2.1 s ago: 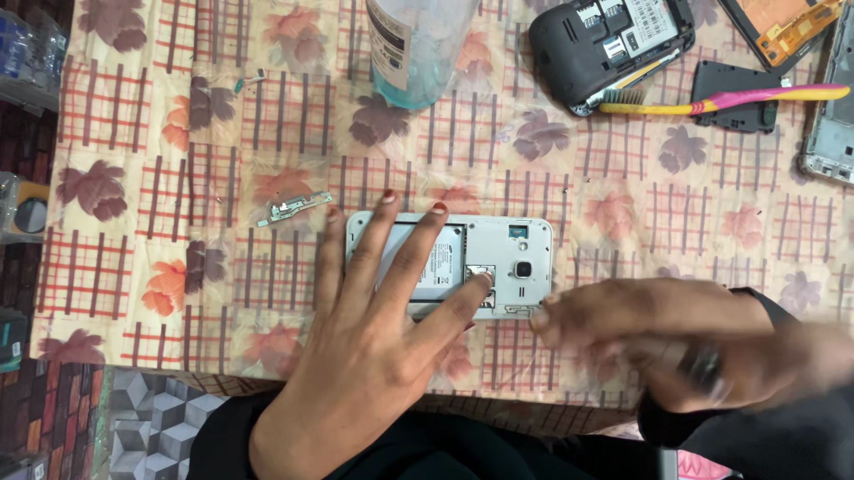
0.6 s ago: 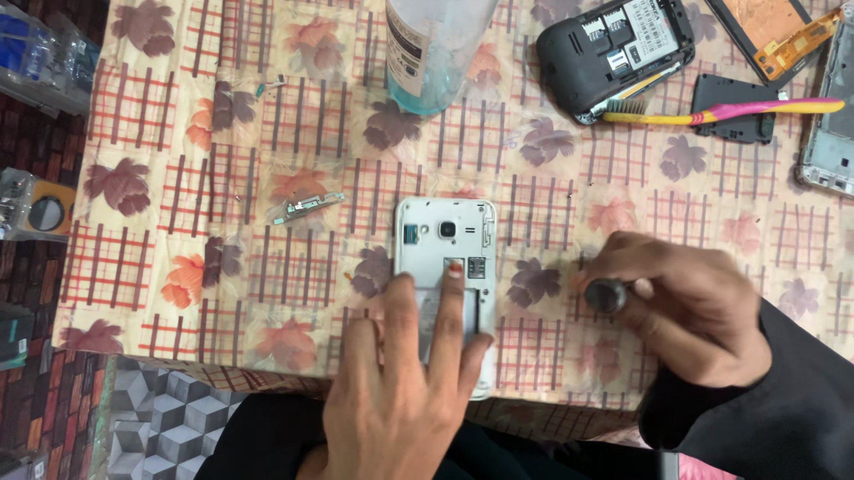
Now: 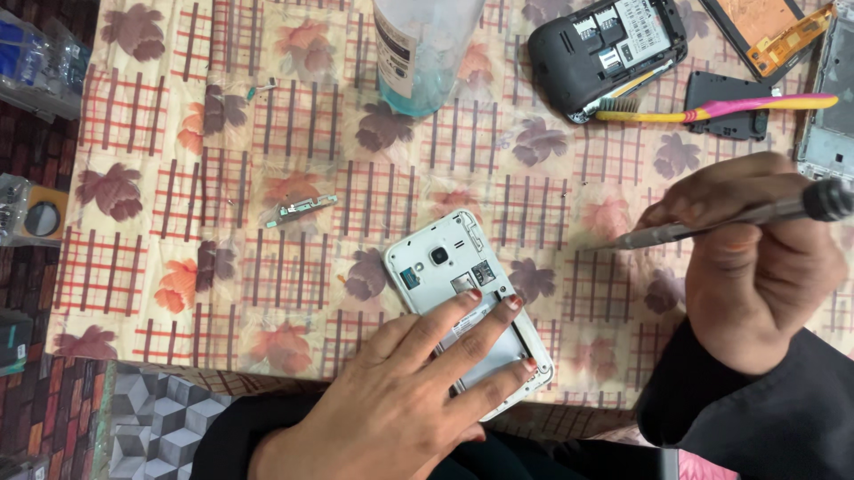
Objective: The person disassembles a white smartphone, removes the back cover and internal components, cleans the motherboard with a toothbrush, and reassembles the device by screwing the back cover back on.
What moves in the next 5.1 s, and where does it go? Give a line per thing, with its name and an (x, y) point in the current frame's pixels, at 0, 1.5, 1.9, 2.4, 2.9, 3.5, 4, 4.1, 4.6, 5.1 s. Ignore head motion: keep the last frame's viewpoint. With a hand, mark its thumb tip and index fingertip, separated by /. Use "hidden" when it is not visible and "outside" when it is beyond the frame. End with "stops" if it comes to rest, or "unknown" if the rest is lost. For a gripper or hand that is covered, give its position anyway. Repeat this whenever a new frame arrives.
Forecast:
white smartphone: (468, 316) (467, 323) (466, 324) (465, 324) (465, 325) (452, 318) stops
silver precision screwdriver: (718, 224) (682, 214) (682, 212) (686, 224) (694, 272) (671, 294) (658, 278) (654, 278) (655, 278) (663, 280)
left hand: (481, 432)/(520, 373) (535, 360)/(521, 332) (534, 359)/(520, 331) (532, 362)/(521, 332) (533, 365)/(519, 325) (518, 361)/(506, 322) (514, 362)/(505, 335) stops
right hand: (721, 240)/(695, 222) (625, 229)/(826, 242) (621, 221)/(833, 242) (635, 237)/(751, 196) (648, 334)/(625, 301) (657, 340)/(612, 295) (718, 273)/(620, 294) (722, 279)/(621, 292) (710, 298)/(617, 291) (696, 285)/(616, 285)

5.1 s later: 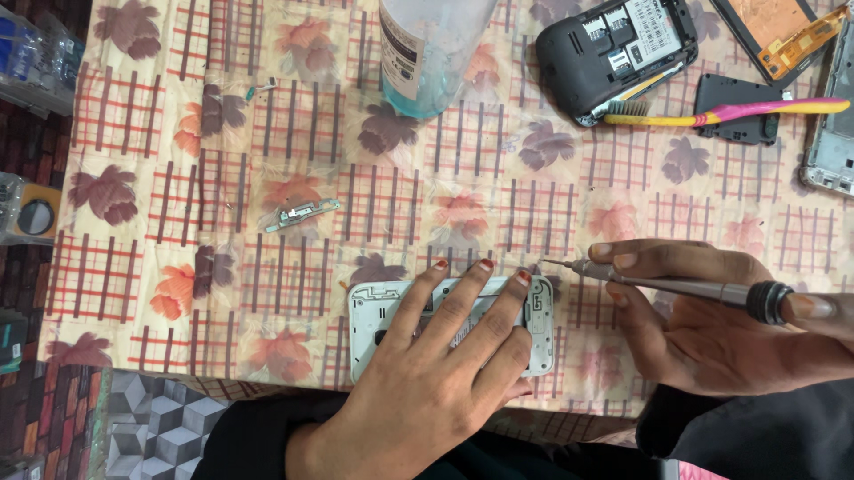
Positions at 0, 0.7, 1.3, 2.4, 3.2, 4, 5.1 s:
silver precision screwdriver: (667, 284) (690, 303) (681, 328) (676, 331) (681, 332) (677, 333) (669, 333)
left hand: (516, 368)/(508, 340) (515, 366)/(507, 333) (517, 373)/(506, 322) (521, 381)/(514, 299) (519, 376)/(527, 302) (520, 376)/(529, 305) (530, 381)/(526, 296)
right hand: (702, 290)/(619, 287) (647, 318)/(645, 282) (642, 337)/(643, 295) (639, 339)/(639, 308) (647, 345)/(647, 307) (633, 336)/(644, 310) (633, 345)/(650, 307)

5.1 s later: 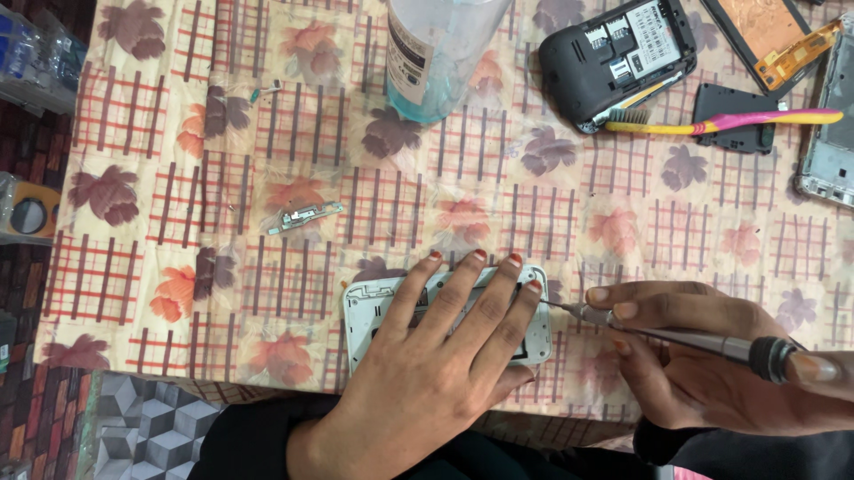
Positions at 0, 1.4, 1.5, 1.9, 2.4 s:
silver precision screwdriver: (666, 333) (647, 348) (653, 348) (642, 332) (635, 329)
left hand: (530, 380)/(527, 295) (527, 373)/(527, 296) (527, 373)/(527, 297) (526, 376)/(524, 306) (534, 394)/(529, 315)
right hand: (630, 345)/(647, 307) (613, 360)/(625, 330) (616, 368)/(620, 327) (645, 342)/(609, 306) (628, 358)/(642, 328)

